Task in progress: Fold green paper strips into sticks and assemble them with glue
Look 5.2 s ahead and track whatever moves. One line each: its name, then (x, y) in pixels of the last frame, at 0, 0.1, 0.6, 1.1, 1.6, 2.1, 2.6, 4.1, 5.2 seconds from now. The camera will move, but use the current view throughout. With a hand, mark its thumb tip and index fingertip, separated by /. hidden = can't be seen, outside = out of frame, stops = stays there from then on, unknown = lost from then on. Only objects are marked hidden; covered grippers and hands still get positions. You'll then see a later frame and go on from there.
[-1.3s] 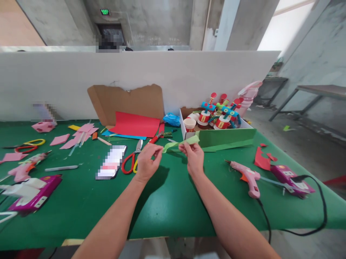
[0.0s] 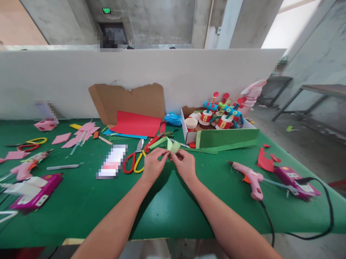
bunch of light green paper strips: (170, 145) (170, 145) (171, 145) (171, 146) (170, 146) (171, 146) (172, 146) (183, 199) (184, 194)
left hand: (168, 152)/(171, 153) (168, 152)/(171, 153) (168, 153)/(171, 154) (168, 154)/(170, 156) (168, 155)/(170, 158) (165, 152)/(167, 152) (167, 156)/(172, 148) (169, 149)/(163, 158) (168, 149)/(163, 158)
right hand: (171, 152)/(169, 155) (171, 152)/(170, 157) (172, 152)/(171, 158) (171, 154)/(171, 159) (171, 155)/(171, 161) (171, 152)/(173, 158) (173, 150)/(174, 150) (161, 167)/(166, 167) (163, 162)/(163, 168)

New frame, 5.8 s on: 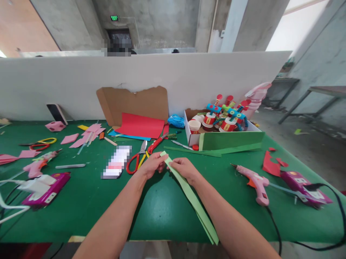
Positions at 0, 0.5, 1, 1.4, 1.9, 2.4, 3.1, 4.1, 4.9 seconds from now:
bunch of light green paper strips: (189, 193) (190, 192) (189, 192) (187, 195) (187, 190) (187, 190) (188, 190) (159, 185) (160, 185)
left hand: (172, 155)/(164, 160) (169, 159)/(164, 162) (162, 153)/(162, 155) (167, 151)/(161, 158) (171, 155)/(172, 157) (170, 156)/(173, 156) (171, 157)/(172, 159) stops
right hand: (168, 163)/(167, 169) (169, 164)/(168, 169) (170, 162)/(168, 168) (166, 163)/(165, 169) (174, 155)/(174, 160) (174, 155)/(173, 159) (175, 154)/(174, 159) (173, 158)/(169, 158) (174, 159)/(172, 165)

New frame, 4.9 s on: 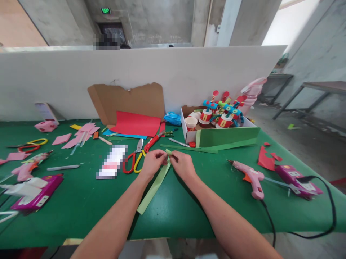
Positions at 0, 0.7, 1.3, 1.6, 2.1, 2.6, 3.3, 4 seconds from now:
bunch of light green paper strips: (157, 183) (157, 184) (157, 182) (157, 183) (157, 183) (157, 184) (158, 193) (160, 194)
right hand: (171, 157)/(169, 162) (170, 154)/(171, 160) (170, 153)/(169, 156) stops

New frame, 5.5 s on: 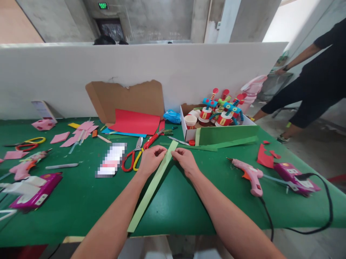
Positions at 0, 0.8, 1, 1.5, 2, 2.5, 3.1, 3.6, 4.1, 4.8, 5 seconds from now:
bunch of light green paper strips: (155, 182) (156, 186) (155, 186) (156, 187) (161, 191) (165, 195) (162, 193) (162, 190) (162, 188) (169, 156) (171, 138)
left hand: (166, 151)/(167, 152) (167, 154)/(168, 156) (167, 154)/(168, 156) (168, 153)/(171, 153) (167, 153)/(170, 155) (165, 157)/(166, 161) (166, 153)/(168, 156) (167, 152)/(167, 153) (167, 153)/(168, 154) (156, 148)/(159, 148) (151, 150)/(154, 156)
right hand: (171, 151)/(173, 156) (169, 153)/(171, 158) (170, 153)/(172, 159) (170, 152)/(171, 158) (171, 154)/(173, 159) (171, 156)/(177, 160) (170, 154)/(170, 157) (169, 152)/(170, 155) (170, 152)/(171, 155) (187, 139)/(188, 140) (195, 137)/(197, 141)

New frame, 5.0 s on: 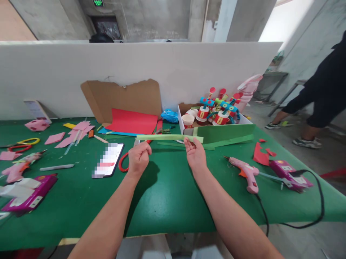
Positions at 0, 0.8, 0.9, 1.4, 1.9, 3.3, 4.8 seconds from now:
bunch of light green paper strips: (169, 137) (154, 136) (157, 142) (160, 143) stops
left hand: (148, 150)/(151, 155) (154, 142)/(152, 141) (159, 146)/(159, 146) (164, 151)/(167, 152) (164, 152)/(167, 153) (161, 150)/(165, 149) (158, 149)/(162, 149)
right hand: (192, 136)/(194, 140) (166, 150)/(167, 152) (167, 150)/(166, 152) (168, 152)/(164, 152) stops

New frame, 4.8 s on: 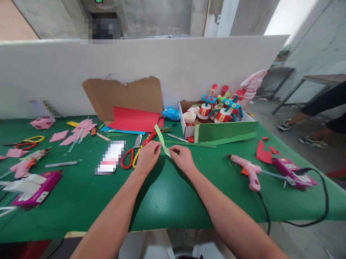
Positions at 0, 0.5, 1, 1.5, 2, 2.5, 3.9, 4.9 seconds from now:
bunch of light green paper strips: (162, 142) (159, 143) (158, 144) (173, 195) (177, 196) (174, 192) (173, 196) (173, 195)
left hand: (160, 146)/(163, 147) (165, 145)/(161, 150) (161, 146)/(157, 148) (140, 184)/(135, 198) (163, 202)/(166, 200) (163, 200)/(165, 202) (163, 199)/(162, 203) (164, 194)/(162, 196)
right hand: (170, 151)/(166, 151) (164, 154)/(165, 154) (171, 166)/(174, 169) (203, 201)/(206, 204) (183, 195)/(180, 196) (177, 200)/(177, 199) (180, 190)/(188, 195) (180, 189)/(187, 192)

